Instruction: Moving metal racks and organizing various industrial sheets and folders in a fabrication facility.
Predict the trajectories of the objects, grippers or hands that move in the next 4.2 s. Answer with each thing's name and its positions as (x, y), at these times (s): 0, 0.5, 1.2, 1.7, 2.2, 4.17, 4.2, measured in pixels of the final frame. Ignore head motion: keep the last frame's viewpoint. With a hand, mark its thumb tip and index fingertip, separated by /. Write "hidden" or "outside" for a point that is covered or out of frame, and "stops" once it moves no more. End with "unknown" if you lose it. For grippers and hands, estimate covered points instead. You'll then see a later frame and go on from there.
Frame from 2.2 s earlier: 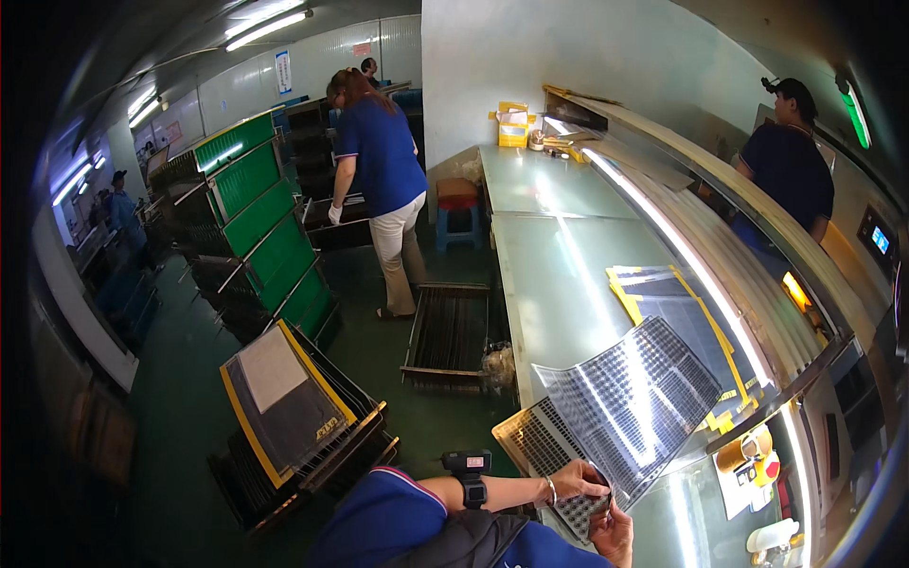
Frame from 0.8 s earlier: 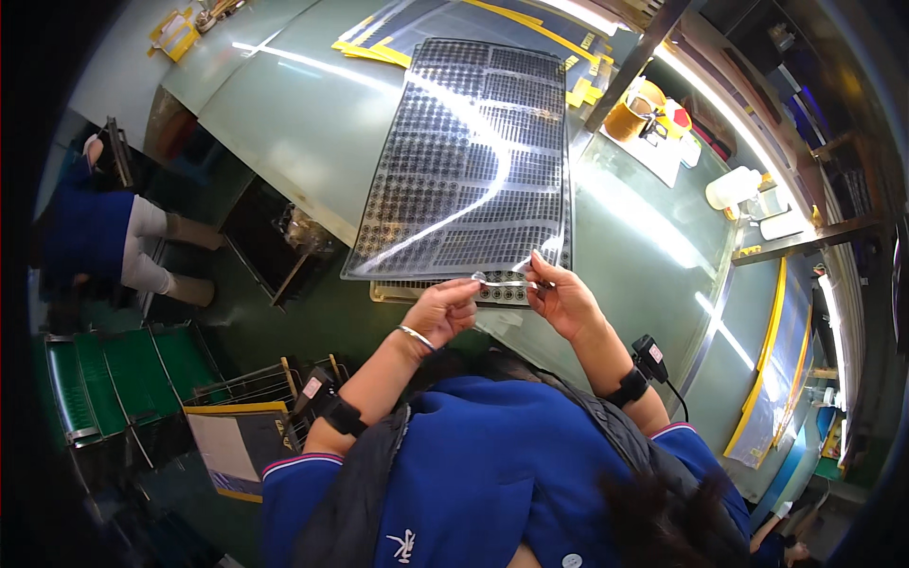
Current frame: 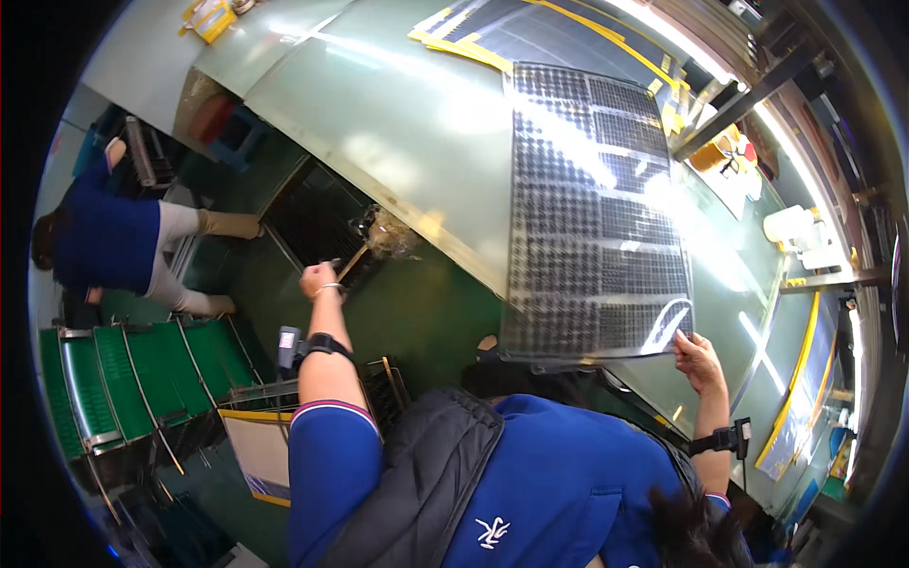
black-patterned transparent film sheets: (594, 216) (581, 214) (595, 227) (561, 228) (576, 198) (569, 221) (565, 211)
left hand: (326, 263)/(327, 267) (505, 351)/(504, 341) (599, 357)/(599, 351) (609, 352)/(611, 346) (617, 333)/(620, 326) (480, 299)/(483, 293) (457, 297)/(459, 292)
right hand: (678, 333)/(683, 343) (657, 324)/(649, 325) (635, 339)/(627, 337) (629, 336)/(625, 333) (624, 329)/(617, 328) (646, 330)/(643, 330) (647, 333)/(645, 334)

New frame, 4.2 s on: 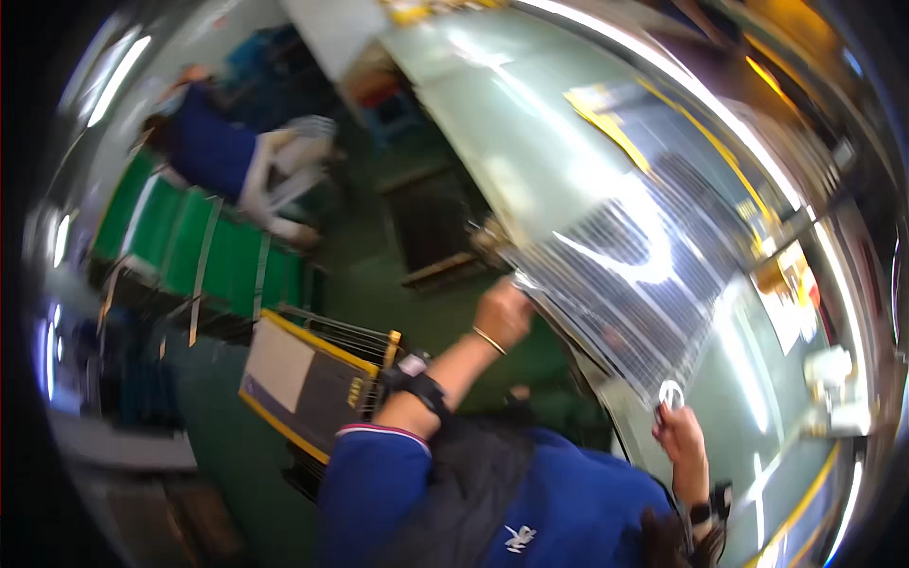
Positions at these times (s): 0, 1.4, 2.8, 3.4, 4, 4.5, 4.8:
black-patterned transparent film sheets: (639, 277) (641, 311) (604, 298) (647, 270) (650, 277) (653, 277) (661, 278)
left hand: (532, 299)/(535, 296) (560, 338)/(556, 340) (653, 179)/(648, 180) (603, 400)/(600, 411) (616, 388)/(616, 397) (622, 396)/(620, 387) (622, 385)/(627, 383)
right hand: (664, 407)/(662, 408) (668, 442)/(680, 434) (643, 380)/(650, 361) (667, 350)/(662, 348) (643, 394)/(662, 391) (656, 380)/(647, 380) (653, 384)/(646, 384)

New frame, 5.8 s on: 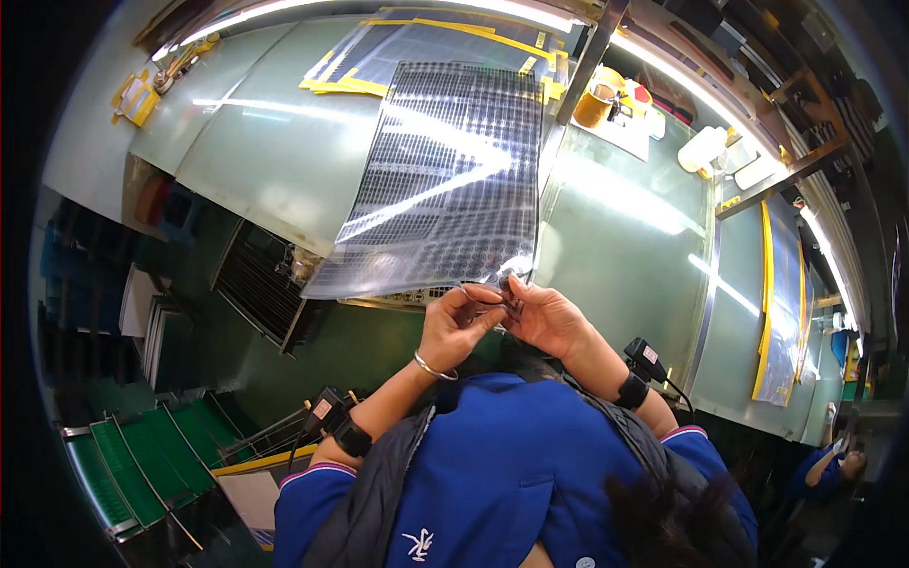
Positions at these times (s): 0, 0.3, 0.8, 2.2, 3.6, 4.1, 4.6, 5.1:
black-patterned transparent film sheets: (447, 185) (419, 188) (428, 190) (444, 194) (439, 216) (423, 208) (425, 207) (419, 199)
left hand: (500, 317)/(499, 302) (479, 319)/(470, 314) (396, 294)/(400, 298) (294, 268)/(291, 273) (493, 334)/(497, 332) (485, 323)/(491, 319) (493, 321)/(499, 318) (493, 309)/(494, 300)
right hand: (517, 279)/(508, 284) (495, 281)/(485, 290) (524, 295)/(521, 303) (559, 292)/(552, 293) (521, 310)/(514, 298) (518, 306)/(510, 302) (516, 314)/(511, 318) (513, 300)/(507, 310)

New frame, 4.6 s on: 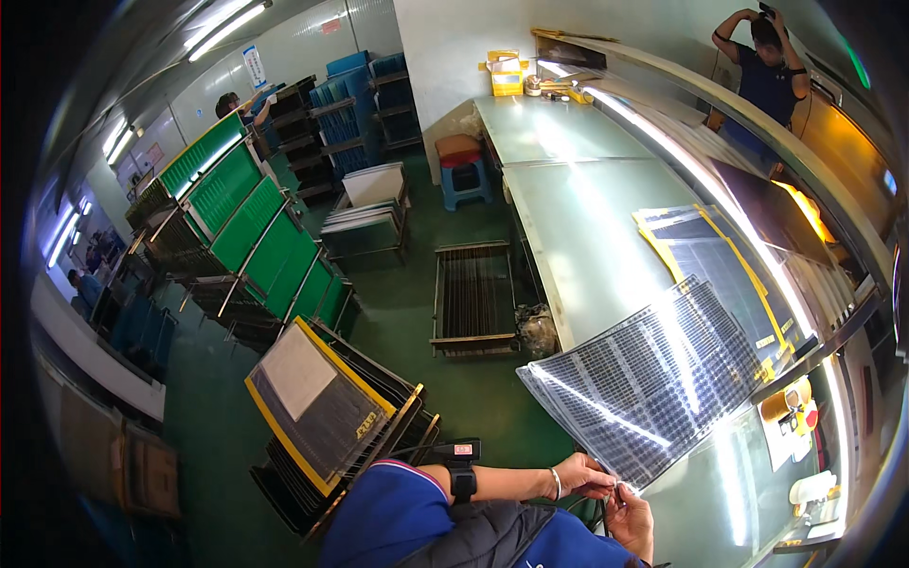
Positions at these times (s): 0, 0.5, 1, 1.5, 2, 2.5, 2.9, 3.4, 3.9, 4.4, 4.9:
black-patterned transparent film sheets: (653, 376) (656, 366) (645, 352) (637, 349) (659, 354) (648, 361) (658, 388) (651, 424) (673, 441) (664, 441) (659, 496)
strip of dark tape: hidden hidden hidden hidden (606, 454) (587, 442) (513, 360) hidden hidden hidden hidden
left hand: (613, 476)/(615, 479) (626, 468)/(631, 464) (618, 449)/(617, 450) (611, 444)/(620, 446) (599, 452)/(597, 446) (573, 425)/(574, 431) (500, 325)/(500, 326) (509, 300)/(501, 307) (539, 322)/(522, 307) (572, 465)/(565, 472) (580, 505)/(604, 491)
right hand: (628, 485)/(624, 484) (639, 475)/(630, 477) (631, 456)/(612, 460) (634, 451)/(615, 440) (636, 445)/(626, 448) (632, 454)/(625, 463) (642, 509)/(636, 520) (655, 539)/(656, 544) (665, 563)/(666, 559) (668, 549)/(668, 549) outside/(678, 560)

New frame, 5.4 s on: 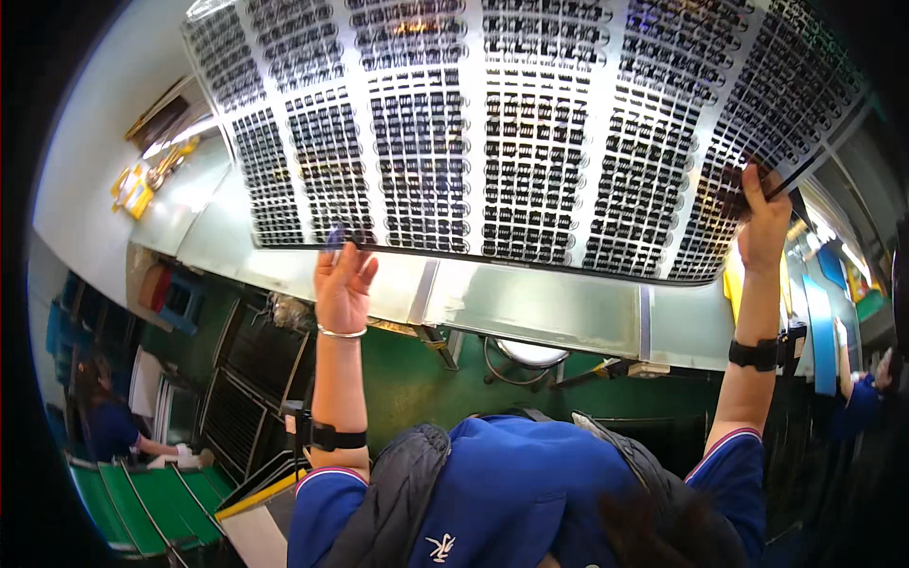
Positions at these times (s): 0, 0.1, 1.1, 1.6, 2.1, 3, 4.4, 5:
black-patterned transparent film sheets: (518, 135) (531, 132) (540, 142) (574, 180) (548, 310) (549, 266) stops
bunch of yellow-edged plastic sleeves: (737, 254) (737, 254) (737, 254) (737, 254) (737, 254) (737, 254) (729, 229) (723, 238)
left hand: (347, 249)/(347, 235) (343, 240)/(345, 227) (335, 221)/(337, 212) (366, 218)/(376, 207) (462, 306)/(454, 308) (683, 348)/(688, 324) (719, 244)/(722, 249) (718, 254)/(719, 259)
right hand: (753, 167)/(747, 158) (764, 171)/(759, 159) (780, 190)/(776, 182) (745, 253)/(742, 243) (653, 364)/(656, 353) (760, 335)/(771, 354) (757, 252)/(767, 253) (744, 278)/(742, 280)

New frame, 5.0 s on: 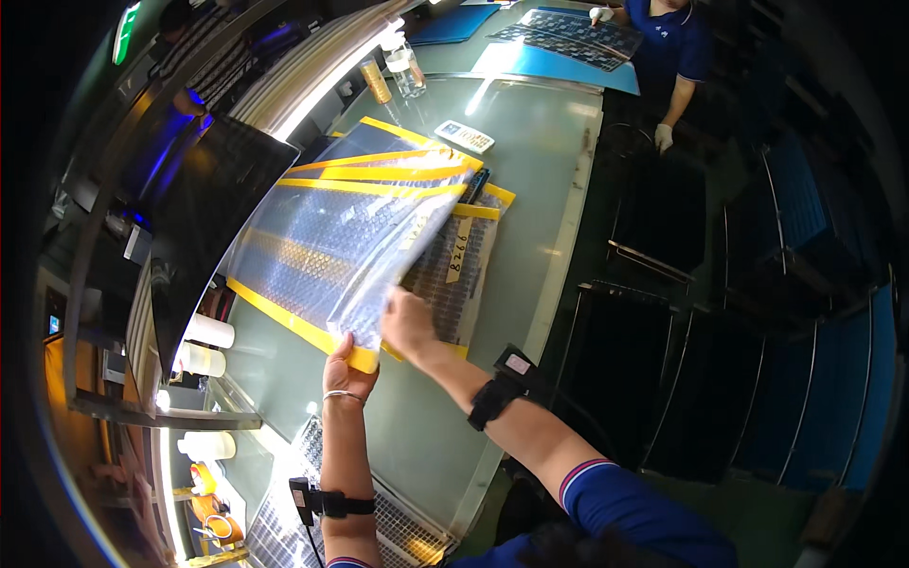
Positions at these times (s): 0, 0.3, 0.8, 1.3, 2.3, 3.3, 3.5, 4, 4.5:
bunch of yellow-edged plastic sleeves: (341, 256) (301, 237) (300, 247) (301, 253) (289, 256) (356, 294) (374, 265) (366, 266) (361, 269)
yellow-edged sleeve with numbered label: (454, 277) (454, 277) (405, 269) (345, 231) (308, 242) (437, 360) (467, 322) (467, 307) (472, 309)
orange-edged clear plastic sleeve: (382, 166) (382, 166) (382, 166) (382, 166) (384, 229) (699, 328) (795, 353) (815, 151) (563, 189)
left hand: (343, 334)/(353, 326) (305, 330)/(313, 313) (322, 331)/(325, 311) (305, 326)/(308, 304) (279, 342)/(284, 319) (360, 398)/(349, 383) (389, 358)/(377, 346) (407, 349)/(387, 344) (410, 349)/(402, 346)
right hand: (384, 305)/(388, 307) (332, 331)/(329, 309) (453, 322)/(460, 311) (375, 298)/(378, 271) (378, 272)/(384, 271) (846, 391)/(845, 372) (869, 377)/(872, 353) unknown

